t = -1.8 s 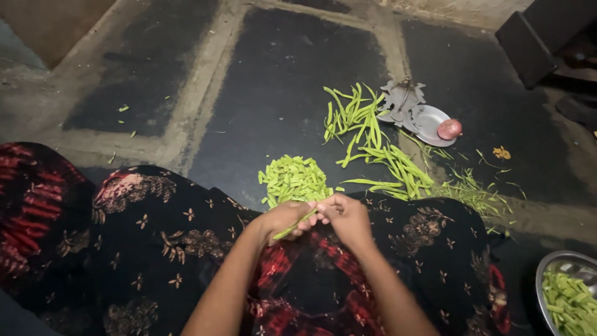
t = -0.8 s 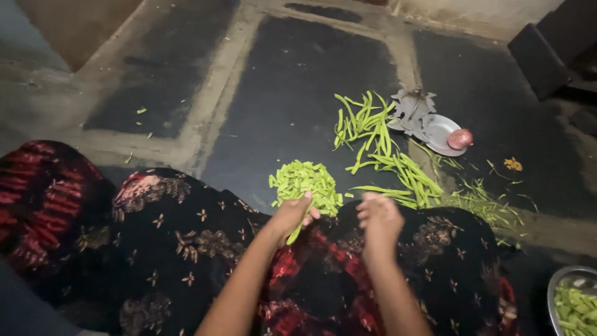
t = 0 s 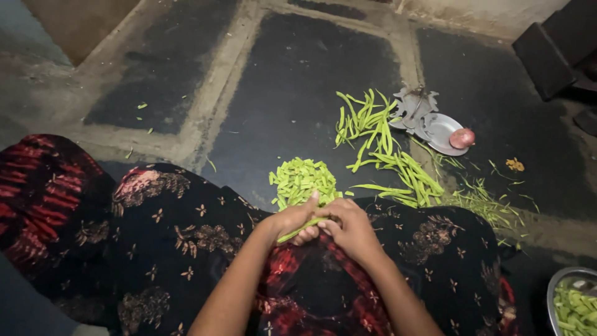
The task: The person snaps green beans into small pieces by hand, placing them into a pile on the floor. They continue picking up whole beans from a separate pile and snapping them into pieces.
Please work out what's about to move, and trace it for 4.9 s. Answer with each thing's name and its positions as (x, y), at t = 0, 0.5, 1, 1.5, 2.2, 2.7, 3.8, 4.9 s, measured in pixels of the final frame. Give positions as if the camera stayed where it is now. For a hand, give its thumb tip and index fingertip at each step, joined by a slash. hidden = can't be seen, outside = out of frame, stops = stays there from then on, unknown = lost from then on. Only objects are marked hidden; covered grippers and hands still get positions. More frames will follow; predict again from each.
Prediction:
green bean: (300, 229) (329, 218) (328, 204) (317, 207) (309, 210) (320, 205) (327, 211) (324, 205)
left hand: (317, 190)/(321, 227) (331, 215)/(328, 231) (325, 198)/(327, 214) (322, 198)/(327, 213) (311, 192)/(314, 203) (322, 209)/(327, 201) (328, 214)/(325, 211) (320, 204)/(324, 205)
right hand: (322, 223)/(318, 212) (340, 219)/(337, 216) (337, 202)/(331, 201) (337, 181)/(339, 169) (317, 226)/(318, 223) (417, 190)/(407, 188) (334, 213)/(334, 204) (331, 202)/(333, 198)

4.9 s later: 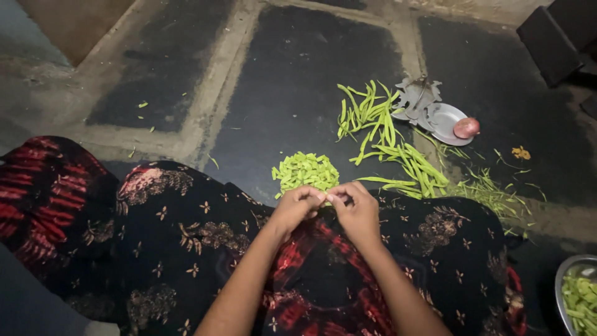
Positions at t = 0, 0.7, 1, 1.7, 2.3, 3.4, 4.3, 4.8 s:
left hand: (320, 198)/(324, 199) (318, 188)/(325, 195) (320, 200)/(322, 204) (325, 197)/(328, 204) (320, 189)/(326, 196) (317, 189)/(321, 202) (315, 199)/(321, 212) (326, 197)/(326, 211)
right hand: (331, 196)/(332, 192) (394, 178)/(394, 177) (371, 191)/(371, 176) (335, 199)/(333, 195) (332, 192)/(330, 190) (319, 198)/(323, 197) (325, 209)/(323, 196) (332, 207)/(331, 197)

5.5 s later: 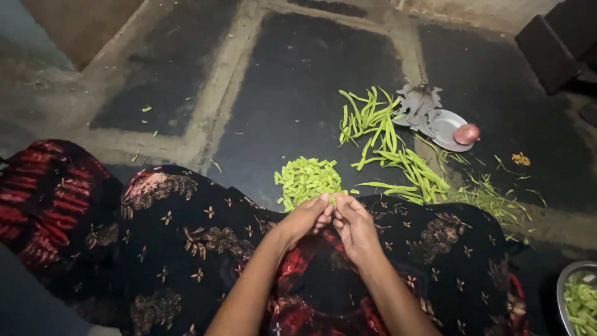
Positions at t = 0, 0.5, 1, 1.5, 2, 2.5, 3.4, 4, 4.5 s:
green bean: (332, 200) (329, 205) (334, 202) (322, 208) (309, 198) (329, 212) (334, 198) (323, 200) (334, 206)
left hand: (327, 193)/(325, 214) (329, 199)/(328, 219) (329, 196)/(325, 217) (319, 192)/(320, 209) (304, 179)/(310, 207) (325, 192)/(326, 210) (328, 194)/(332, 211) (322, 191)/(324, 210) (328, 198)/(331, 215)
right hand: (341, 199)/(334, 196) (353, 193)/(350, 188) (344, 196)/(342, 183) (324, 210)/(329, 210) (374, 193)/(375, 192) (333, 213)/(331, 202) (342, 196)/(336, 200) (349, 192)/(349, 178) (335, 204)/(339, 204)

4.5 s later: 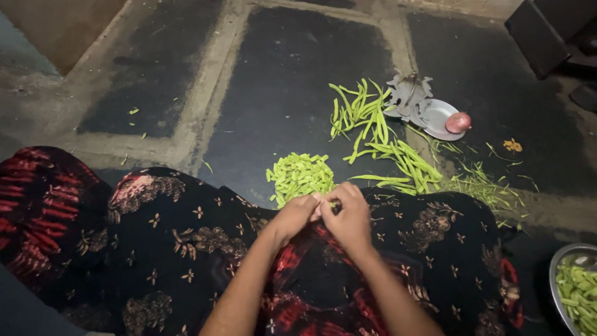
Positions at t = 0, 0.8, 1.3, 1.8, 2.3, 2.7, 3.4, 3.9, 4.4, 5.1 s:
green bean: (378, 177) (378, 177) (355, 178) (371, 145) (299, 210) (293, 225) (283, 221) (281, 217) (287, 215) (303, 205)
left hand: (318, 195)/(322, 211) (302, 169)/(289, 165) (299, 173)/(292, 173) (301, 169)/(297, 171) (312, 176)/(322, 193) (307, 184)/(315, 196) (294, 177)/(297, 189) (295, 179)/(293, 188) (307, 192)/(307, 203) (310, 185)/(314, 198)
right hand: (324, 200)/(329, 200) (406, 150)/(409, 150) (361, 180)/(361, 177) (383, 130)/(388, 123) (324, 184)/(323, 187) (311, 189)/(312, 188) (295, 200)/(298, 197) (380, 179)/(390, 155) (312, 200)/(309, 193) (318, 192)/(320, 189)

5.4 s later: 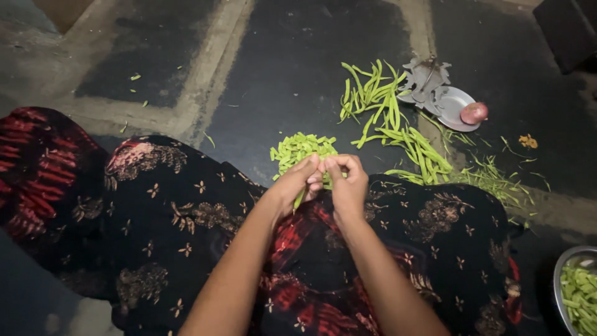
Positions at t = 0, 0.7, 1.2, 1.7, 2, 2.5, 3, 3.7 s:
green bean: (303, 192) (299, 196) (302, 179) (305, 182) (311, 180) (321, 180) (318, 174) (321, 180)
left hand: (316, 155)/(320, 170) (313, 157)/(320, 177) (303, 152)/(308, 173) (302, 152)/(323, 181) (310, 158)/(320, 183) (322, 170)/(318, 175) (319, 166)/(317, 177) (320, 171)/(317, 184)
right hand: (328, 159)/(328, 161) (334, 162)/(333, 153) (306, 175)/(307, 174) (365, 170)/(368, 148) (314, 182)/(316, 173) (326, 176)/(327, 173) (353, 176)/(352, 172) (325, 178)/(325, 171)

